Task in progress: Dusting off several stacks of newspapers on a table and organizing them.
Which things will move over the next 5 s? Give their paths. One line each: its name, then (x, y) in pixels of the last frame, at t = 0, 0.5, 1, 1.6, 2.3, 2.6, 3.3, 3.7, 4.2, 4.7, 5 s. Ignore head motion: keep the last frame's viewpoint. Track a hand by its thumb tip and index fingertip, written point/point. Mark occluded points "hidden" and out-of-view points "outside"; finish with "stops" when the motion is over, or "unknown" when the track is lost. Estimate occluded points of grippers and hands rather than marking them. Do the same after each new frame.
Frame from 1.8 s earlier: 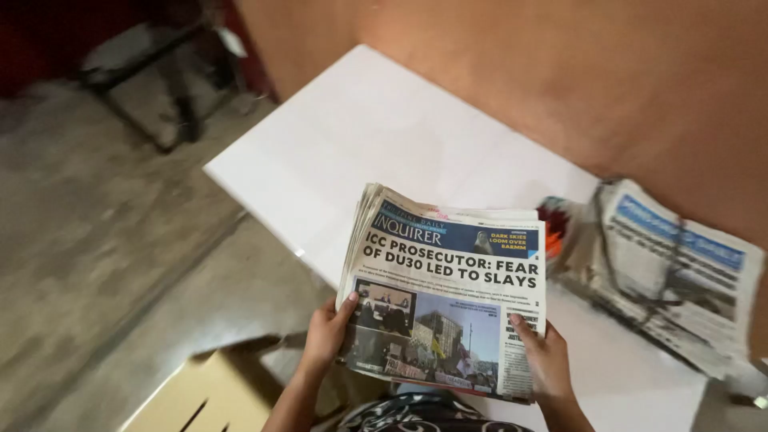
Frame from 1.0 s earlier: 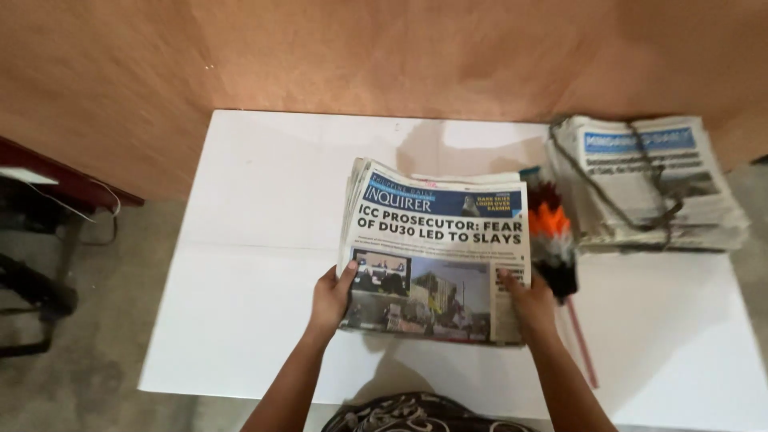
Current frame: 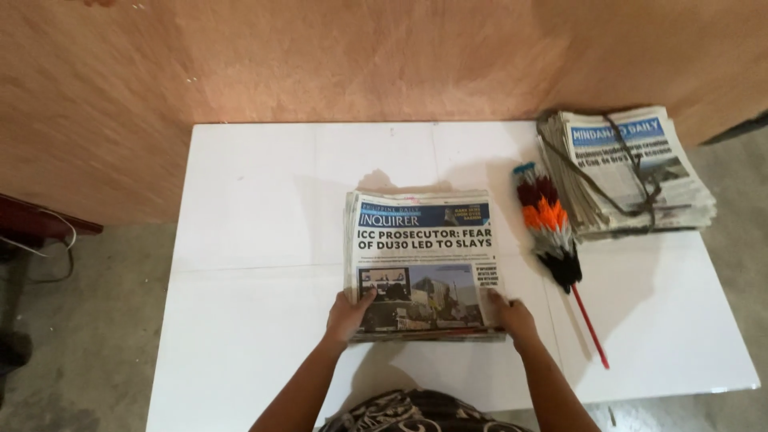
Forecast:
untied stack of newspapers: (424, 265) (427, 273) (349, 245) (427, 277) (568, 324) (548, 302) (617, 298) (610, 299) (611, 294) (613, 289) (624, 295)
Philippine Daily Inquirer newspaper: (426, 264) (428, 272) (341, 245) (430, 275) (597, 328) (579, 306) (646, 298) (641, 299) (652, 294) (653, 289) (661, 296)
left hand: (388, 290)/(353, 294) (372, 305)/(363, 313) (275, 280)/(265, 278) (355, 283)/(341, 276) (526, 325)/(501, 312) (514, 311)/(491, 305) (600, 328)/(572, 324) (587, 331)/(550, 329) (608, 323)/(591, 280) (621, 340)/(594, 298) (610, 335)/(581, 286)
right hand: (495, 292)/(509, 305) (497, 293)/(503, 300) (412, 261)/(419, 268) (491, 322)/(496, 328) (668, 398)/(663, 402) (651, 368)/(653, 374) (726, 326)/(748, 324) (708, 325)/(731, 313) (703, 327)/(734, 325) (701, 324)/(726, 327) (690, 320)/(722, 310)

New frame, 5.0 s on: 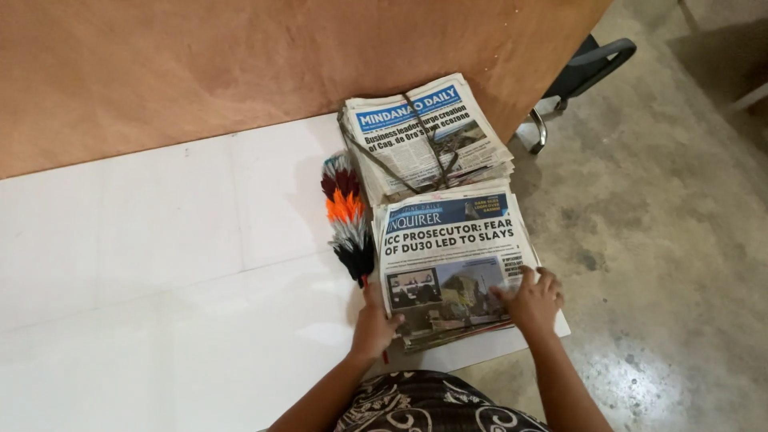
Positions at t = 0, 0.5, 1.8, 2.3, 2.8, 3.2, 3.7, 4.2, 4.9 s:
untied stack of newspapers: (456, 269) (499, 264) stops
Philippine Daily Inquirer newspaper: (456, 266) (399, 256) (229, 280) (228, 276) (220, 278) (239, 281) (230, 284) (209, 281) (126, 319)
multicolored duster with red handle: (349, 232) (349, 232) (201, 274) outside (212, 271) (201, 276) stops
left hand: (400, 317)/(371, 273) (323, 297)/(318, 286) (192, 343)/(157, 324) (186, 345)/(153, 333) (185, 345)/(149, 316) (193, 350)/(160, 319) (168, 317)/(139, 300) (96, 311)/(92, 300) outside
right hand: (492, 284)/(526, 268) (439, 295)/(449, 271) (327, 314)/(345, 316) (251, 349)/(253, 334) (335, 315)/(348, 297) (319, 299)/(332, 291) (310, 299)/(316, 295) (315, 311)/(318, 309) (262, 277)/(284, 254)

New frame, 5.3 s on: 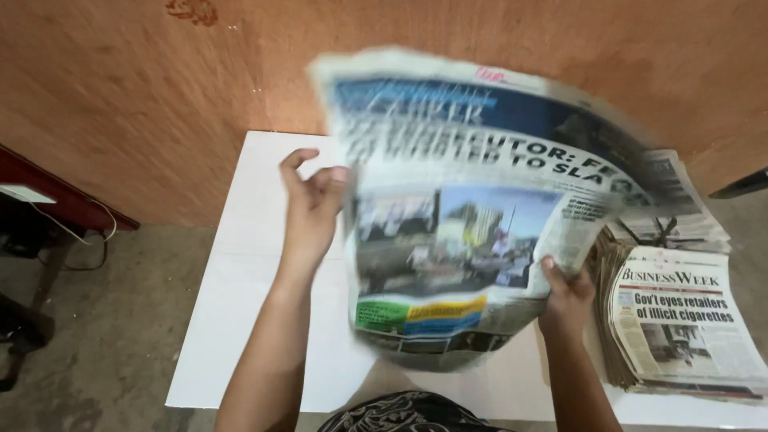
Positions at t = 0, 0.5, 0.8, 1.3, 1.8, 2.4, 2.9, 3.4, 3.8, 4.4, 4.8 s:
Philippine Daily Inquirer newspaper: (462, 234) (439, 274) (434, 278) (431, 262) (430, 266) (426, 265) (441, 253) (417, 252) (413, 256) (386, 248) (377, 251)
multicolored duster with red handle: (539, 256) (539, 256) (538, 261) (403, 256) (465, 258) (466, 276) (584, 253) (561, 276) (596, 284) (518, 236) (546, 230)
left hand: (338, 175)/(312, 156) (393, 306)/(403, 271) (392, 303)/(390, 261) (404, 307)/(383, 273) (387, 306)/(382, 271) (382, 303)/(380, 270) (484, 321)/(474, 318) (476, 339)/(448, 299) (442, 322)/(441, 307) (287, 338)/(298, 322) (267, 348)/(248, 342)
right hand: (542, 262)/(554, 256) (493, 292)/(526, 273) (542, 338)/(549, 329) (459, 333)/(435, 297) (493, 351)/(494, 348) (502, 363)/(499, 354) (569, 326)/(567, 308) (523, 360)/(521, 335) (538, 356)/(540, 333) (492, 304)/(495, 284) (517, 296)/(526, 281)

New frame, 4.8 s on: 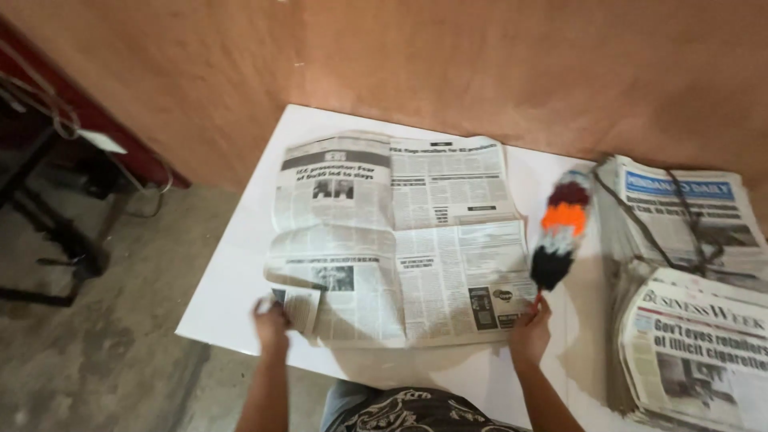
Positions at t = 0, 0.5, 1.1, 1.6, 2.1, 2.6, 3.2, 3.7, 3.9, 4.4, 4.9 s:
Philippine Daily Inquirer newspaper: (396, 240) (418, 247) (406, 250) (400, 252) (406, 251) (415, 248) (416, 252) (413, 245) stops
multicolored duster with red handle: (558, 239) (354, 269) (505, 220) (468, 224) (353, 257) (456, 238) (525, 256) (522, 239) (588, 259) (593, 241) (593, 236)
left hand: (276, 309)/(261, 300) (334, 281)/(319, 266) (310, 271)/(310, 241) (306, 268)/(314, 238) (332, 311)/(333, 266) (326, 309)/(344, 270) (330, 300)/(339, 266) (410, 332)/(426, 292) (411, 334)/(424, 292) (455, 325)/(454, 293) (500, 295)/(499, 287)
right hand: (529, 311)/(541, 298) (417, 327)/(404, 296) (480, 295)/(478, 301) (458, 303)/(464, 300) (382, 326)/(380, 300) (447, 326)/(446, 318) (515, 342)/(522, 309) (531, 324)/(533, 327) (545, 329)/(560, 338) (527, 330)/(546, 336) (517, 321)/(530, 334)

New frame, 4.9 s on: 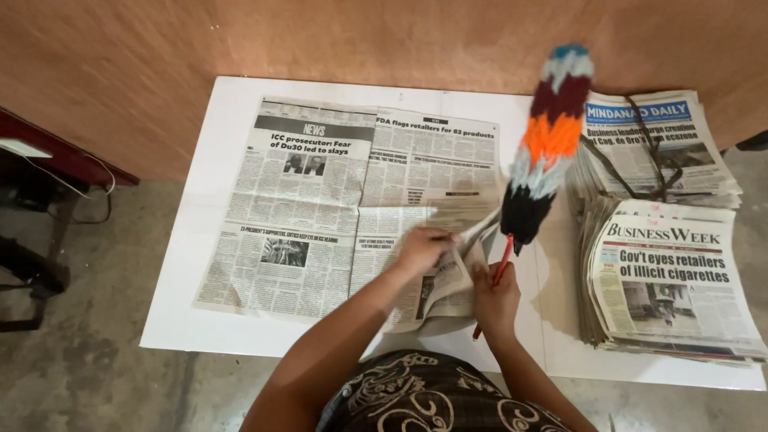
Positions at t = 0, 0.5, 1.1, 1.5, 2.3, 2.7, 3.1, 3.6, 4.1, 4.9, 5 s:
Philippine Daily Inquirer newspaper: (360, 214) (379, 217) (381, 218) (382, 219) (397, 223) (390, 221) (388, 220) (379, 214) (381, 209) stops
multicolored duster with red handle: (539, 172) (531, 201) (344, 191) (419, 185) (473, 187) (353, 234) (432, 227) (500, 227) (477, 190) (459, 182) (455, 174)
left hand: (457, 247)/(456, 239) (270, 242)/(278, 248) (243, 266)/(247, 269) (240, 279)/(242, 279) (272, 215)/(262, 215) (264, 211)/(255, 213) (259, 210)/(252, 211) (271, 211)/(236, 189) (387, 272)/(381, 261) (378, 285)/(389, 258) (387, 277)/(391, 256)
right hand: (476, 268)/(489, 279) (513, 290)/(520, 292) (393, 263)/(389, 246) (453, 260)/(446, 238) (454, 263)/(464, 242) (401, 299)/(395, 273) (441, 316)/(445, 318) (496, 311)/(501, 287) (497, 269)/(494, 245) (465, 274)/(468, 264) (455, 270)/(458, 263)

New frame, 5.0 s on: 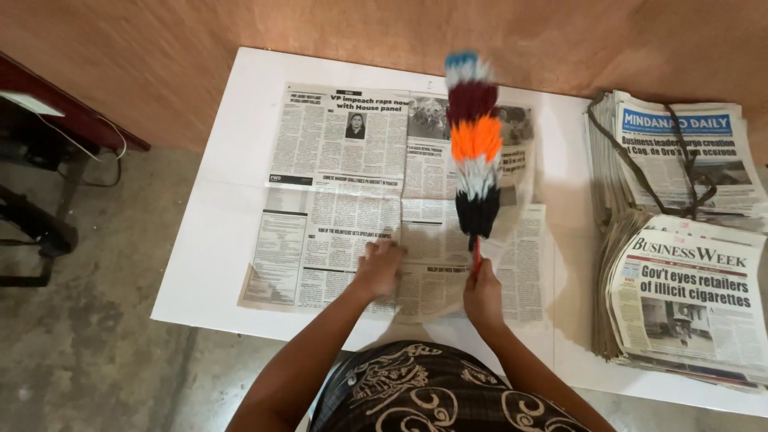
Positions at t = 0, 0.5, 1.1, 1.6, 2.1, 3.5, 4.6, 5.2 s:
Philippine Daily Inquirer newspaper: (401, 203) (395, 207) (399, 207) (403, 213) (384, 204) (380, 207) (406, 203) (409, 204)
multicolored duster with red handle: (478, 175) (440, 168) (471, 190) (433, 172) (364, 199) (502, 211) (535, 190) (498, 183)
left hand: (398, 276)/(403, 254) (374, 198)/(378, 203) (278, 208)/(254, 214) (284, 247)/(279, 241) (324, 264)/(326, 213) (357, 270)/(370, 225) (420, 280)/(427, 265) (330, 220)/(302, 193)
right hand: (469, 274)/(473, 267) (433, 270)/(448, 242) (452, 258)/(455, 261) (441, 264)/(448, 254) (406, 275)/(404, 270) (461, 291)/(475, 295) (496, 277)/(503, 281) (475, 262)/(471, 260)

